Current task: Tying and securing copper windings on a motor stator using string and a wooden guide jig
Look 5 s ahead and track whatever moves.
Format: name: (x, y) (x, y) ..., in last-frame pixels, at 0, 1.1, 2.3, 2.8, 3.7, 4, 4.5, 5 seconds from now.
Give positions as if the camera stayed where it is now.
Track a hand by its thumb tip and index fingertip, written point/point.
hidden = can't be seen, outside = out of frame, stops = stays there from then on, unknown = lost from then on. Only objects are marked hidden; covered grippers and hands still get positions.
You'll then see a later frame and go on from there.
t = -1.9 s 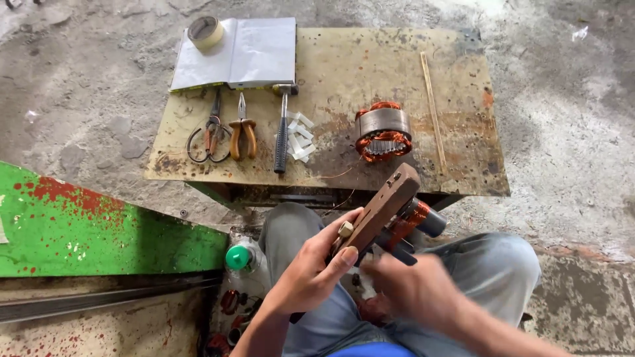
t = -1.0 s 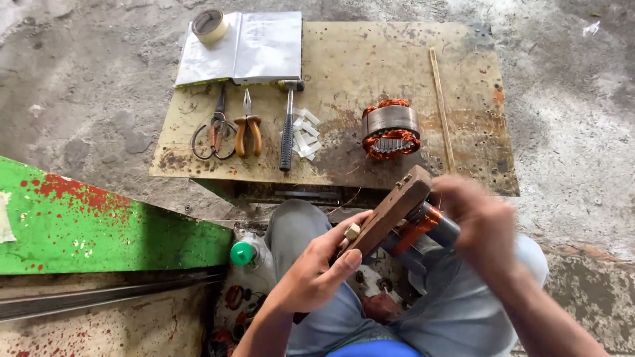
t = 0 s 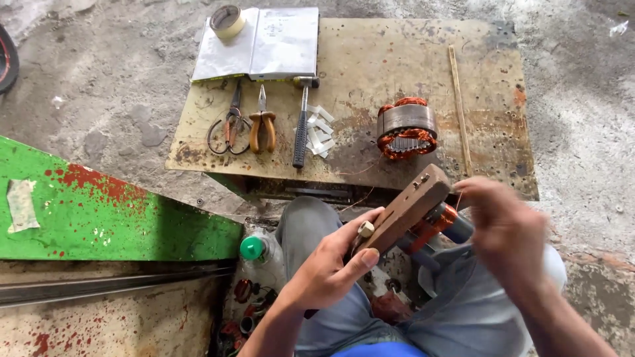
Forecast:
wooden coil winding jig: (404, 213) (407, 209) (421, 216) (425, 220) (410, 219) (406, 215) (414, 217) (410, 212)
copper wire coil: (434, 225) (435, 221) (441, 226) (452, 233) (440, 229) (436, 224) (443, 226) (437, 222)
left hand: (373, 252)/(381, 210) (378, 248)/(388, 208) (391, 253)/(401, 213) (397, 255)/(399, 214) (382, 255)/(390, 217) (379, 250)/(388, 212) (384, 254)/(393, 213) (383, 248)/(386, 208)
right hand: (468, 194)/(459, 191) (407, 273)/(388, 267) (437, 249)/(423, 227) (480, 247)/(470, 240) (414, 293)/(406, 286) (394, 304)/(392, 291) (468, 214)/(451, 191) (398, 307)/(387, 299)

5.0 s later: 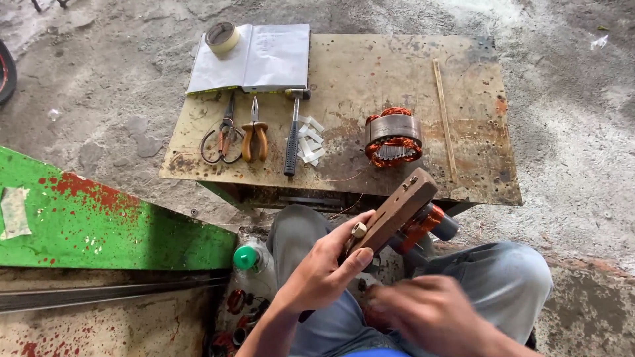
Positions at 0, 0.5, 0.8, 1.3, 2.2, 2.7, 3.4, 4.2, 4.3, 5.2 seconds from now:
right hand: (386, 310)/(375, 303) (424, 235)/(426, 201) (426, 227)/(431, 201) (434, 289)/(417, 280) (396, 302)/(393, 293) (420, 237)/(420, 227) (390, 299)/(390, 291) (470, 198)/(461, 193) (424, 222)/(427, 195) (473, 216)/(458, 223)

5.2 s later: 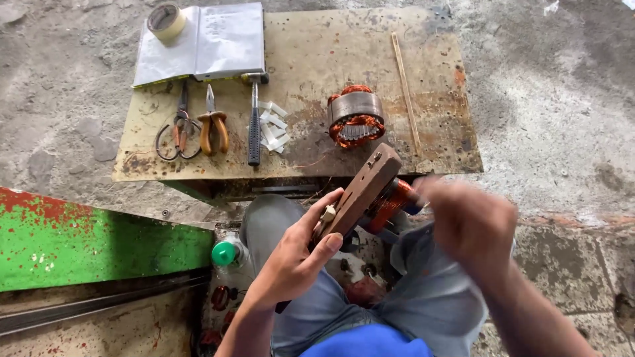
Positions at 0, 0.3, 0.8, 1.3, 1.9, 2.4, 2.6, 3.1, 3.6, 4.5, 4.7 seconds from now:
left hand: (339, 236)/(341, 191) (339, 238)/(341, 195) (336, 237)/(343, 194) (333, 237)/(339, 193) (334, 236)/(339, 194) (334, 239)/(343, 196) (334, 235)/(337, 192) (336, 235)/(342, 191) (331, 237)/(333, 191) (330, 240)/(329, 191) (324, 241)/(336, 190)
right hand: (435, 190)/(422, 198) (411, 232)/(404, 234) (349, 242)/(379, 258) (426, 176)/(418, 173) (412, 212)/(402, 211) (370, 233)/(356, 223) (424, 179)/(416, 180) (359, 241)/(354, 245) (424, 184)/(425, 207) (371, 270)/(367, 266) (356, 239)/(347, 213)

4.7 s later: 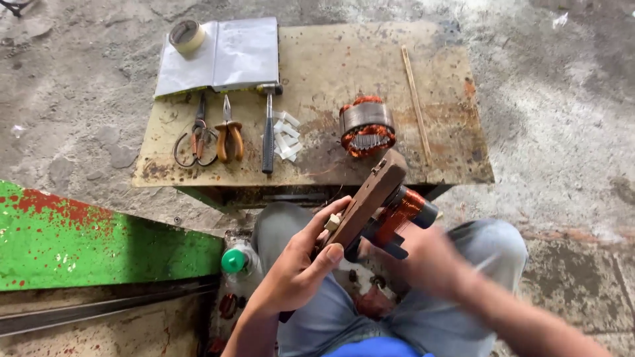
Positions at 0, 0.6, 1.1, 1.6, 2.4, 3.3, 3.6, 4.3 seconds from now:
left hand: (338, 247)/(348, 198) (341, 247)/(348, 200) (343, 240)/(343, 195) (343, 242)/(349, 198) (344, 239)/(343, 194) (338, 241)/(342, 196) (343, 240)/(349, 196) (339, 233)/(343, 193)
right hand: (367, 247)/(358, 222) (405, 212)/(401, 186) (367, 290)/(367, 283) (408, 214)/(414, 219) (372, 278)/(370, 276) (355, 293)/(360, 292) (366, 253)/(373, 259) (356, 290)/(347, 276)

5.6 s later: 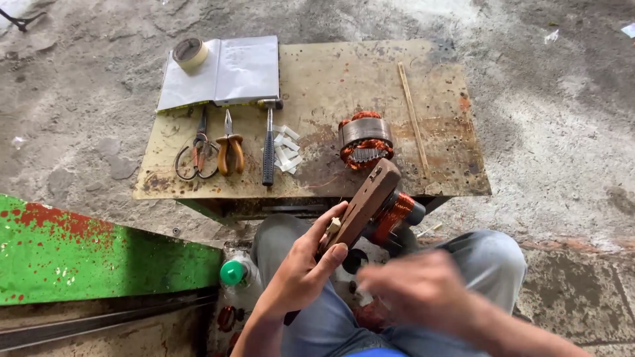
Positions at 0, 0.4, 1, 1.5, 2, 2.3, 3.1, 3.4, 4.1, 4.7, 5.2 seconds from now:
wooden coil winding jig: (364, 207) (368, 210) (370, 207) (372, 209) (367, 210) (366, 207) (367, 209) (365, 207) (361, 206) (353, 200) (358, 206)
copper wire coil: (393, 216) (396, 219) (398, 216) (401, 218) (396, 220) (392, 217) (400, 219) (397, 218) (393, 217) (385, 203) (388, 210)
left hand: (344, 247)/(347, 204) (347, 249)/(349, 207) (348, 249)/(346, 204) (346, 251)/(353, 205) (344, 252)/(345, 206) (343, 248)/(345, 202) (341, 250)/(349, 206) (341, 250)/(350, 205) (337, 247)/(345, 204) (335, 237)/(341, 198) (342, 265)/(343, 200)
right hand: (370, 295)/(366, 288) (429, 216)/(418, 217) (407, 266)/(392, 263) (386, 245)/(374, 236) (432, 195)/(430, 211) (427, 212)/(419, 217) (369, 268)/(356, 259) (365, 265)/(360, 247) (361, 298)/(351, 284) (348, 305)/(347, 293) (396, 282)/(379, 273)

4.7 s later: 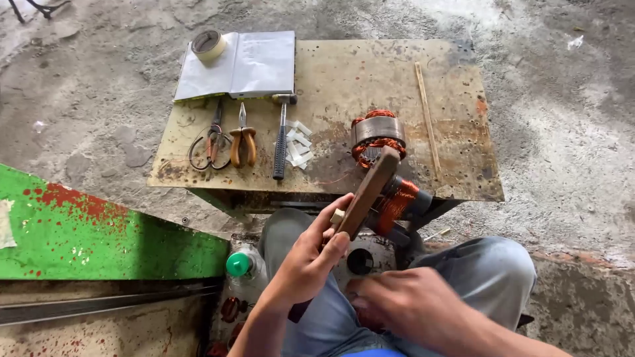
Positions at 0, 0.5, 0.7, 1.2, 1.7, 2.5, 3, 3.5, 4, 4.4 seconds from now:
wooden coil winding jig: (364, 200) (369, 207) (374, 211) (374, 205) (384, 210) (374, 205) (374, 210) (358, 205) (364, 196) (395, 193)
copper wire coil: (396, 206) (399, 213) (408, 218) (403, 212) (413, 224) (403, 216) (404, 219) (396, 208) (392, 185) (433, 179)
left hand: (344, 236)/(352, 198) (349, 264)/(354, 200) (344, 277)/(364, 202) (346, 267)/(354, 194) (351, 275)/(369, 201) (341, 267)/(354, 195) (342, 273)/(350, 201) (337, 264)/(350, 198) (372, 252)/(368, 198) (386, 244)/(379, 189)
right hand: (353, 305)/(352, 292) (404, 285)/(386, 274) (406, 231)/(404, 226) (385, 287)/(380, 282) (418, 222)/(414, 210) (371, 298)/(363, 290) (448, 185)/(439, 180) (430, 210)/(418, 195) (424, 213)/(409, 192) (416, 194)/(441, 149)

